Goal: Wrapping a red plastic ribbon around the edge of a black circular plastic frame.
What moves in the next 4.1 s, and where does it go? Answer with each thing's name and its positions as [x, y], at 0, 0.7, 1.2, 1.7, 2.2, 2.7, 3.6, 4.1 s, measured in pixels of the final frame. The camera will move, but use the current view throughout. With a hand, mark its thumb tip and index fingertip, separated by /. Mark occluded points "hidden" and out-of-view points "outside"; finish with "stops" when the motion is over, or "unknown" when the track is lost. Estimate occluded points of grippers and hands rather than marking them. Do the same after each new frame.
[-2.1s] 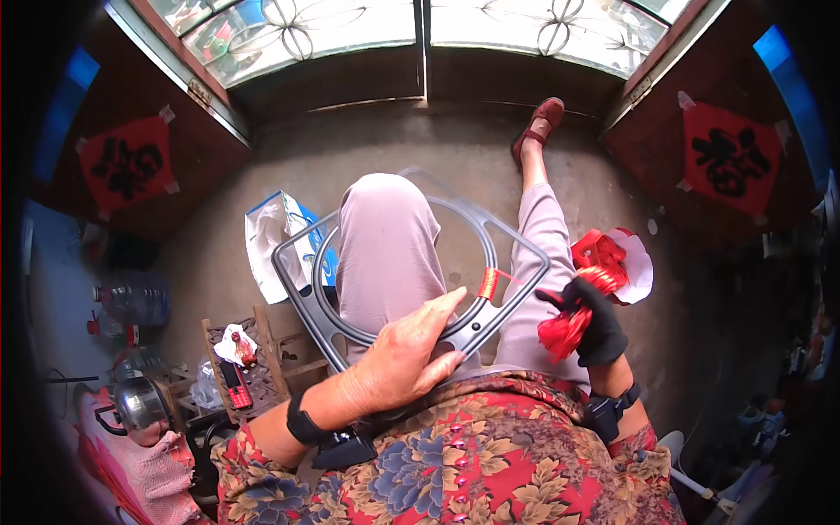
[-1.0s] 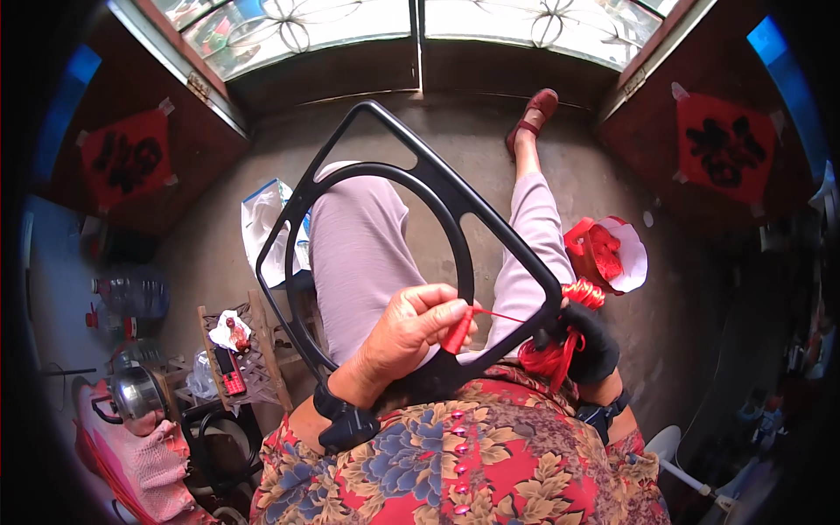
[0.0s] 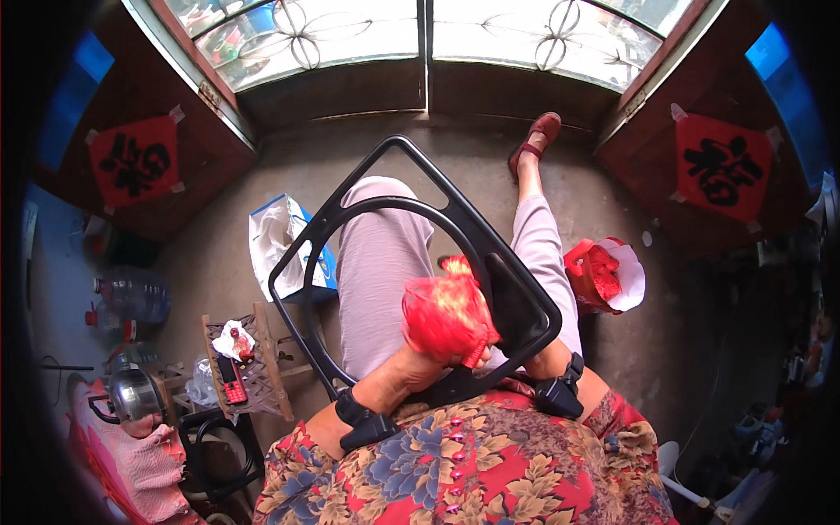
red plastic ribbon bundle: [449, 312] [500, 321] [605, 351] [581, 290] [472, 327] [500, 313] [591, 293] [463, 322]
left hand: [477, 338]/[490, 335] [472, 326]/[478, 332] [467, 316]/[475, 320] [471, 317]/[487, 327] [468, 322]/[479, 312] [471, 320]/[477, 326] [462, 314]/[467, 314] [458, 317]/[473, 309]
right hand: [486, 287]/[465, 266] [510, 310]/[499, 287] [639, 322]/[617, 325] [589, 276]/[592, 266] [494, 284]/[452, 267] [510, 313]/[498, 300] [597, 287]/[601, 275] [469, 298]/[458, 277]

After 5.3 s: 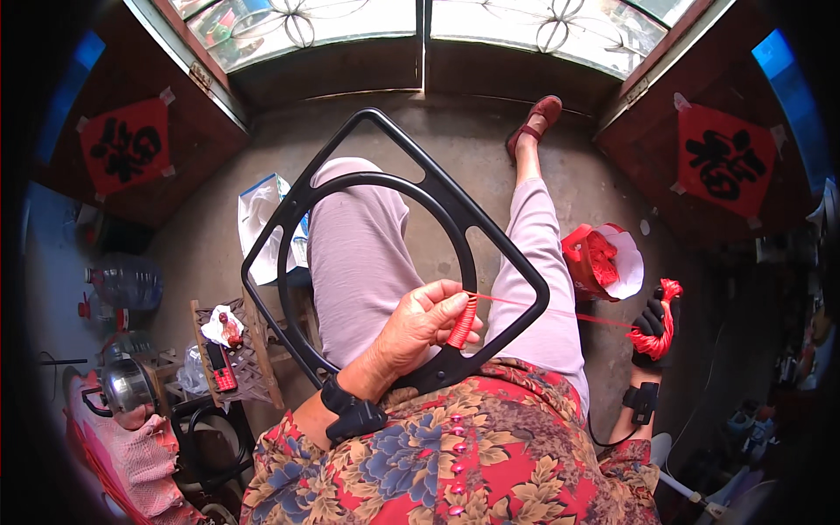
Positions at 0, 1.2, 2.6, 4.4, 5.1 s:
red plastic ribbon bundle: [658, 324] [479, 314] [429, 251] [452, 298] [541, 351]
left hand: [459, 293]/[470, 298] [470, 311]/[472, 290] [470, 300]/[482, 305] [473, 323]/[482, 320] [473, 312]/[480, 317]
right hand: [683, 301]/[668, 292] [492, 279]/[455, 265] [480, 236]/[479, 216] [483, 267]/[459, 239] [545, 337]/[530, 322]

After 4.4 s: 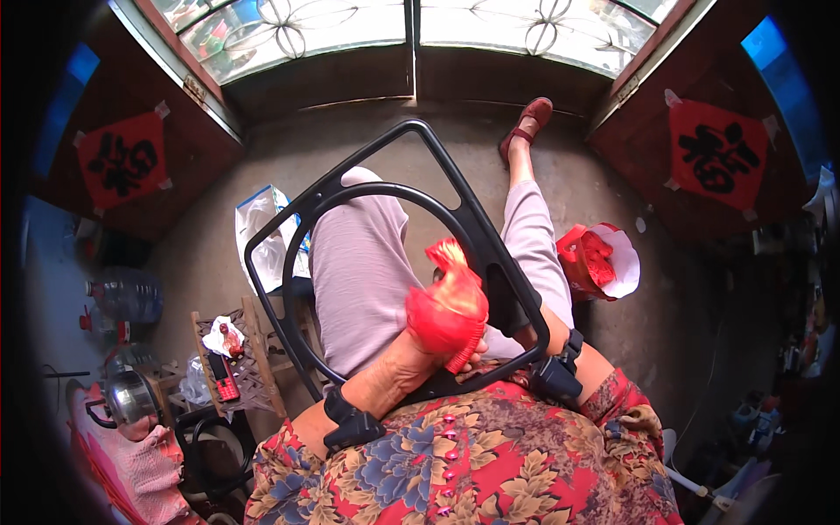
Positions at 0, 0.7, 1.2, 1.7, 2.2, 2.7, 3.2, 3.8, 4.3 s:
red plastic ribbon bundle: [448, 302] [537, 351] [551, 342] [639, 303] [438, 267] [493, 297] [597, 319] [571, 284] [480, 311]
right hand: [477, 270]/[453, 243] [541, 338]/[526, 323] [557, 329]/[539, 304] [661, 300]/[647, 294] [491, 262]/[483, 241] [501, 306]/[471, 263] [614, 311]/[602, 298] [582, 289]/[589, 272] [508, 278]/[463, 256]

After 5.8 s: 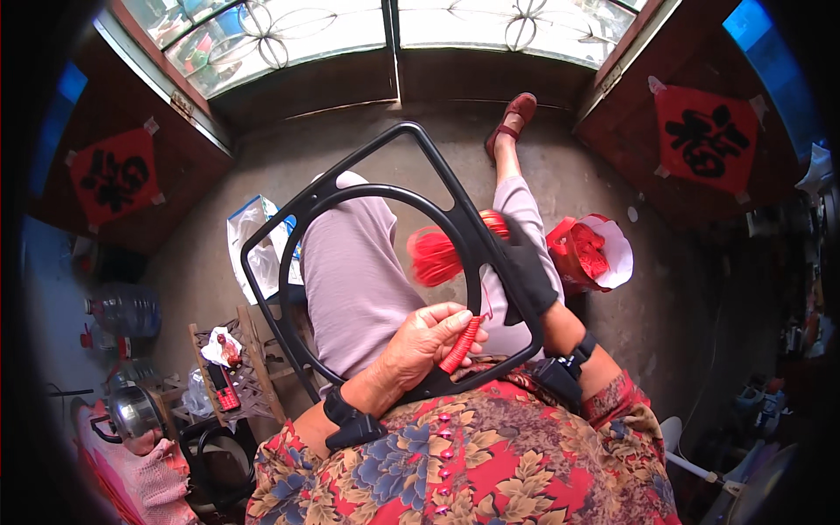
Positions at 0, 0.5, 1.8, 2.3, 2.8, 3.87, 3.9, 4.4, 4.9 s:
red plastic ribbon bundle: [444, 252] [489, 313] [427, 296] [479, 302] [494, 329] [426, 293] [438, 304] [497, 319] [602, 323]
right hand: [482, 239]/[481, 224] [487, 306]/[466, 272] [453, 252]/[442, 235] [479, 293]/[456, 258] [513, 322]/[487, 303] [477, 249]/[461, 234] [481, 252]/[457, 241] [503, 329]/[494, 302] [636, 290]/[616, 282]

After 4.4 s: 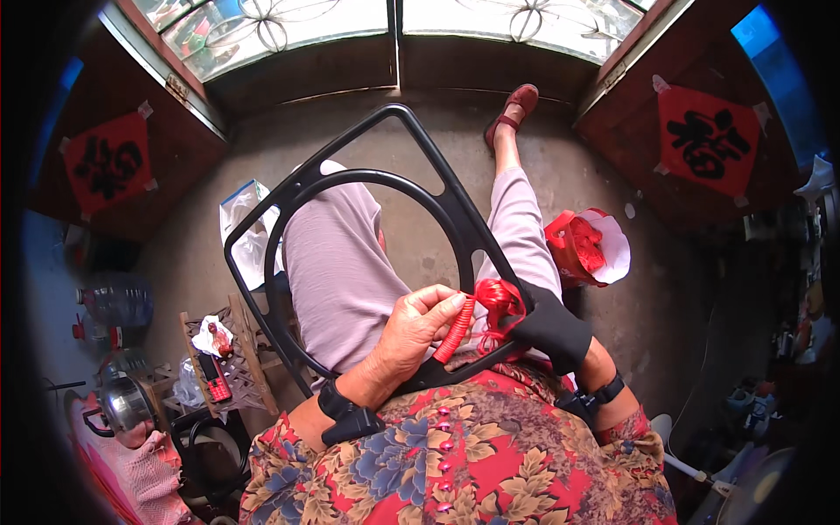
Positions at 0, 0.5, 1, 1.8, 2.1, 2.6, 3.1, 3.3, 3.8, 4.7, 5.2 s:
red plastic ribbon bundle: [496, 312] [602, 320] [556, 347] [559, 335] [547, 334] [556, 335] [560, 336] [556, 332] [555, 327] stops
left hand: [456, 294]/[465, 301] [458, 298]/[469, 306] [466, 308]/[480, 318] [470, 302]/[481, 306] [449, 298]/[459, 296] [541, 511]/outside [350, 411]/[427, 462] [187, 126]/[160, 110] [277, 312]/[295, 310] [325, 451]/[328, 451] [463, 300]/[478, 302]
right hand: [503, 323]/[493, 295] [637, 288]/[618, 279] [535, 354]/[530, 345] [535, 338]/[532, 327] [522, 340]/[520, 330] [528, 347]/[531, 340] [531, 347]/[534, 344] [530, 343]/[534, 338] [530, 343]/[531, 338] [526, 340]/[530, 332] [524, 334]/[525, 323]

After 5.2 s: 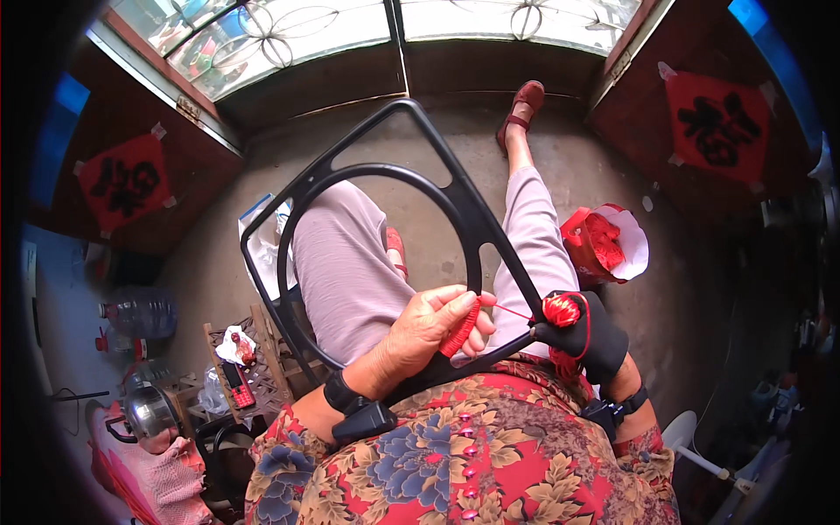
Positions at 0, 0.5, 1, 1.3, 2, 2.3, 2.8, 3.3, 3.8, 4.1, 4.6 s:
black plastic frame with circular ring: [383, 257] [372, 275] [372, 281] [373, 279] [374, 270] [372, 272] [376, 273] [395, 270] [381, 271] stops
red plastic ribbon bundle: [563, 325] [561, 307] [549, 318] [555, 317] [561, 288] [599, 302] [631, 259] [455, 291] [495, 322] [592, 313] [646, 320]
left hand: [474, 301]/[492, 302] [448, 294]/[465, 303] [450, 309]/[466, 315] [456, 308]/[471, 315] [443, 294]/[458, 299] [434, 294]/[451, 298] [449, 301]/[464, 308] [479, 317]/[492, 319] [465, 307]/[470, 313] [461, 304]/[469, 311] [458, 300]/[467, 298]
right hand: [537, 333]/[539, 322] [549, 310]/[545, 288] [537, 313]/[528, 297] [541, 312]/[534, 293] [569, 294]/[567, 273] [615, 280]/[593, 272] [666, 240]/[650, 232] [491, 244]/[471, 232] [499, 321]/[490, 302] [607, 286]/[593, 282] [657, 296]/[646, 297]

